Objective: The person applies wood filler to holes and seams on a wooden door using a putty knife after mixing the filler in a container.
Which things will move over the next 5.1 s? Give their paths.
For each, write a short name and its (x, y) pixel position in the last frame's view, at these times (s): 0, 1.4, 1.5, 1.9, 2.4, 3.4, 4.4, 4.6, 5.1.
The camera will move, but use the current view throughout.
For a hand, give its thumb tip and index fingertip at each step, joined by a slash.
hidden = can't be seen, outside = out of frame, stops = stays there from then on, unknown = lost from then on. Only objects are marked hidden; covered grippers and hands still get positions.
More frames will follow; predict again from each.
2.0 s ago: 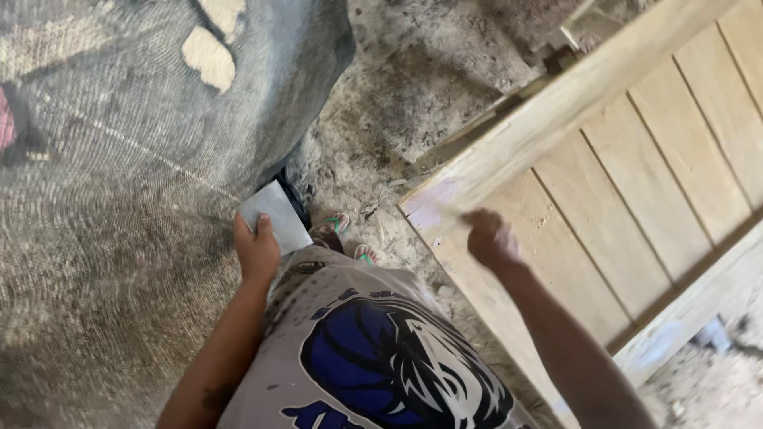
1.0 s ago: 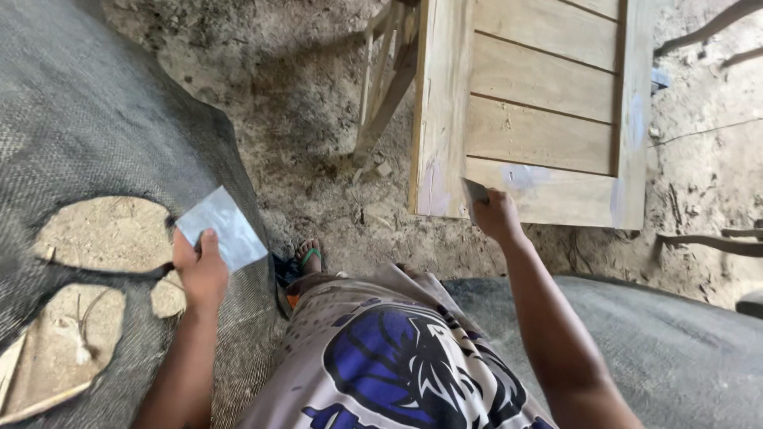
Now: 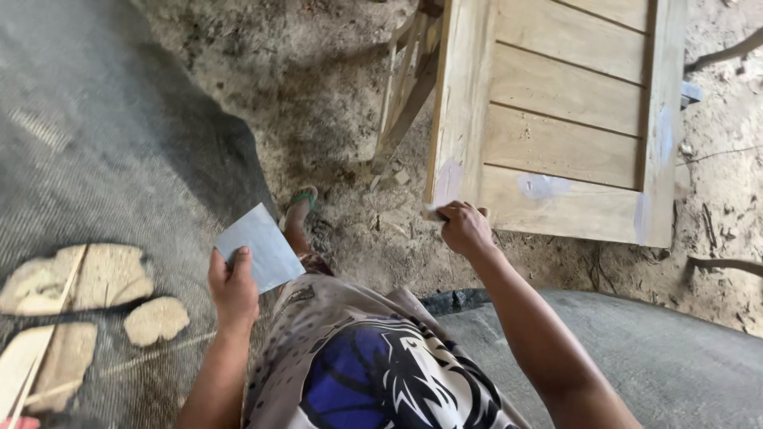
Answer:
large square metal scraper: (259, 248) (450, 60) (451, 55) (470, 79) (371, 66) (363, 152) (325, 25) (322, 21) (388, 16)
small metal putty blade: (438, 213) (458, 129) (454, 131) (461, 149) (483, 188) (476, 237) (519, 206) (525, 208) (536, 211)
left hand: (244, 248)/(246, 245) (437, 52)/(443, 51) (439, 44)/(444, 43) (458, 75)/(462, 75) (362, 58)/(361, 60) (354, 146)/(352, 141) (315, 6)/(313, 10) outside/(316, 1) outside
right hand: (451, 213)/(439, 210) (448, 150)/(461, 121) (454, 157)/(460, 129) (466, 160)/(460, 146) (490, 189)/(485, 186) (480, 236)/(474, 232) (521, 218)/(517, 202) (524, 217)/(527, 207) (532, 219)/(527, 216)

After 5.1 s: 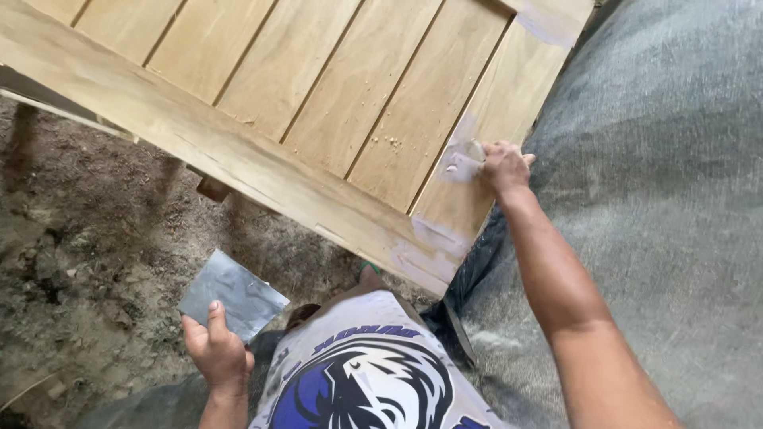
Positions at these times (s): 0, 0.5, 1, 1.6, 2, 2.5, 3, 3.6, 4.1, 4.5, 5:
large square metal scraper: (234, 297) (323, 207) (315, 167) (241, 167) (226, 153) (222, 160) (171, 166) (234, 185) (292, 220) (350, 211) (388, 152)
small metal putty blade: (479, 151) (423, 204) (362, 233) (361, 263) (295, 269) (253, 255) (277, 243) (250, 278) (316, 295) (411, 213) (446, 195)
left hand: (212, 303)/(212, 298) (304, 211)/(306, 192) (286, 170)/(291, 147) (208, 164)/(224, 141) (198, 145)/(208, 116) (196, 157)/(208, 137) (150, 159)/(168, 135) (206, 172)/(232, 152) (266, 199)/(295, 178) (336, 209)/(356, 177) (368, 181)/(361, 153)
right hand: (486, 163)/(479, 160) (438, 213)/(422, 198) (372, 250)/(362, 224) (353, 277)/(357, 266) (289, 290)/(279, 273) (252, 268)/(250, 236) (285, 240)/(287, 197) (244, 223)/(309, 173) (362, 221)/(380, 194) (422, 232)/(423, 227) (453, 193)/(453, 197)

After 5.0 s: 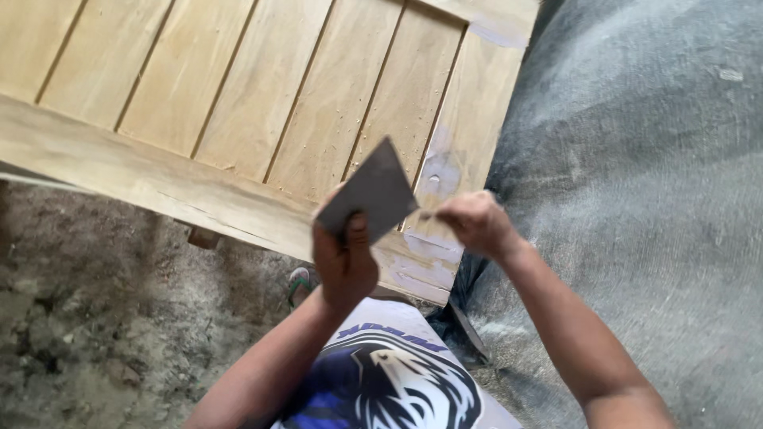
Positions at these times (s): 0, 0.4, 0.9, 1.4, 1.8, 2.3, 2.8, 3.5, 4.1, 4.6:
large square metal scraper: (368, 194) (214, 322) (225, 427) (206, 352) (196, 349) (199, 369) (264, 253) (277, 335) (276, 324) (358, 295)
small metal putty blade: (429, 216) (451, 156) (471, 139) (430, 189) (427, 220) (451, 162) (412, 181) (370, 326) (392, 331) (412, 335)
left hand: (355, 224)/(344, 198) (207, 336)/(197, 338) (218, 421)/outside (202, 352)/(191, 353) (192, 350)/(185, 354) (192, 372)/(182, 379) (240, 279)/(243, 259) (265, 317)/(287, 280) (256, 307)/(274, 284) (340, 290)/(357, 268)
right hand: (435, 213)/(436, 217) (463, 159)/(454, 160) (471, 143)/(469, 152) (436, 193)/(432, 186) (437, 230)/(426, 220) (451, 151)/(446, 150) (425, 186)/(422, 177) (415, 301)/(393, 250) (334, 276)/(339, 233) (420, 344)/(418, 331)

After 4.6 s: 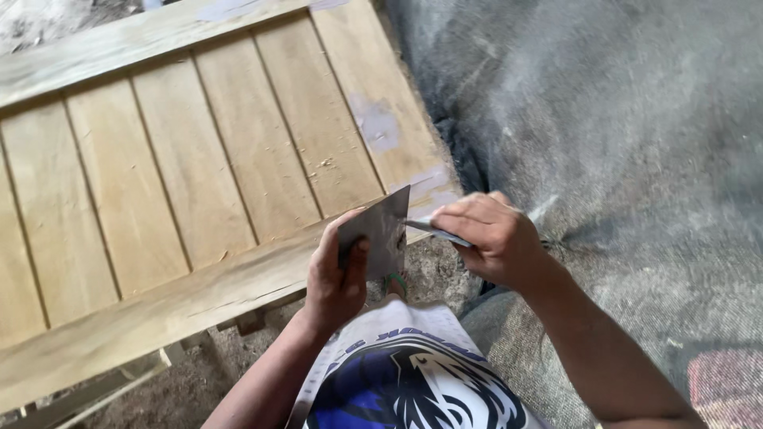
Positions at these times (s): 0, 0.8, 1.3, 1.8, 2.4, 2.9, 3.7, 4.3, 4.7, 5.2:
large square metal scraper: (377, 235) (366, 172) (287, 210) (282, 218) (270, 220) (274, 221) (268, 247) (300, 256) (318, 254) (310, 257)
small metal putty blade: (439, 231) (440, 237) (474, 218) (456, 231) (482, 222) (451, 236) (481, 249) (471, 248) (465, 242) (473, 248)
left hand: (361, 243)/(359, 217) (351, 183)/(348, 170) (276, 209)/(275, 200) (272, 216)/(274, 208) (258, 219)/(260, 211) (263, 218)/(265, 208) (251, 248)/(250, 239) (285, 254)/(282, 241) (305, 254)/(301, 239) (295, 256)/(293, 244)
right hand: (451, 233)/(440, 224) (442, 241)/(442, 236) (473, 225)/(478, 214) (447, 253)/(452, 227) (480, 232)/(482, 213) (446, 260)/(452, 229) (484, 237)/(483, 233) (475, 236)/(476, 233) (467, 232)/(464, 225) (478, 235)/(476, 234)

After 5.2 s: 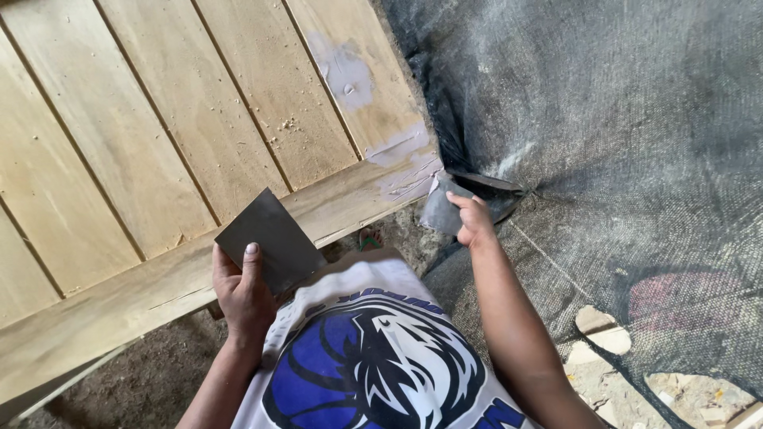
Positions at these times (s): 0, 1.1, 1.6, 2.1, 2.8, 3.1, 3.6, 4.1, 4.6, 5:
large square metal scraper: (269, 243) (280, 247) (287, 242) (283, 246) (277, 248) (296, 238) (336, 231) (406, 170) (465, 231) (460, 206)
small metal putty blade: (446, 205) (434, 207) (433, 196) (438, 215) (472, 227) (509, 254) (503, 240) (470, 221) (580, 192) (504, 183)
left hand: (251, 245)/(247, 230) (264, 246)/(256, 227) (269, 245)/(262, 223) (266, 249)/(258, 228) (259, 250)/(251, 229) (277, 239)/(273, 218) (320, 228)/(317, 209) (382, 178)/(379, 162) (446, 214)/(448, 184) (432, 193)/(436, 152)
right hand: (450, 191)/(449, 190) (437, 193)/(442, 186) (435, 186)/(434, 184) (437, 172)/(439, 172) (492, 189)/(486, 203) (519, 226)/(528, 231) (525, 219)/(511, 218) (461, 230)/(453, 208) (642, 148)/(590, 122) (488, 176)/(484, 146)

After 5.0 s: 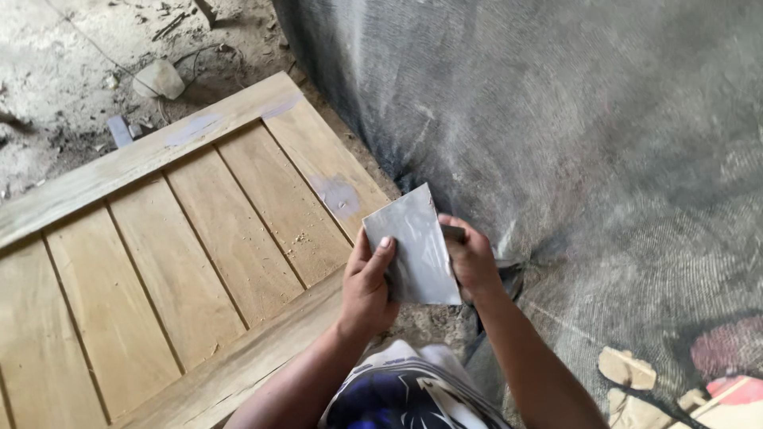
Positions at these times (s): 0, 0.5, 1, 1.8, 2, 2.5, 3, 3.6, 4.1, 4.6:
large square metal scraper: (412, 247) (351, 225) (345, 232) (332, 242) (326, 251) (337, 274) (354, 298) (276, 330) (251, 377) (307, 311)
small metal putty blade: (453, 234) (428, 270) (396, 279) (412, 314) (443, 285) (441, 306) (414, 279) (444, 247) (437, 253) (381, 295)
left hand: (387, 239)/(388, 216) (326, 232)/(325, 211) (316, 240)/(318, 220) (314, 261)/(313, 243) (304, 267)/(300, 246) (323, 277)/(326, 258) (344, 298)/(347, 266) (265, 340)/(262, 333) (237, 384)/(236, 378) (295, 319)/(291, 300)
right hand: (435, 228)/(433, 213) (436, 300)/(437, 285) (402, 313)/(403, 311) (426, 325)/(422, 306) (457, 304)/(450, 299) (435, 311)/(429, 303) (413, 275)/(401, 270) (445, 250)/(446, 247) (441, 261)/(440, 259) (383, 297)/(379, 282)

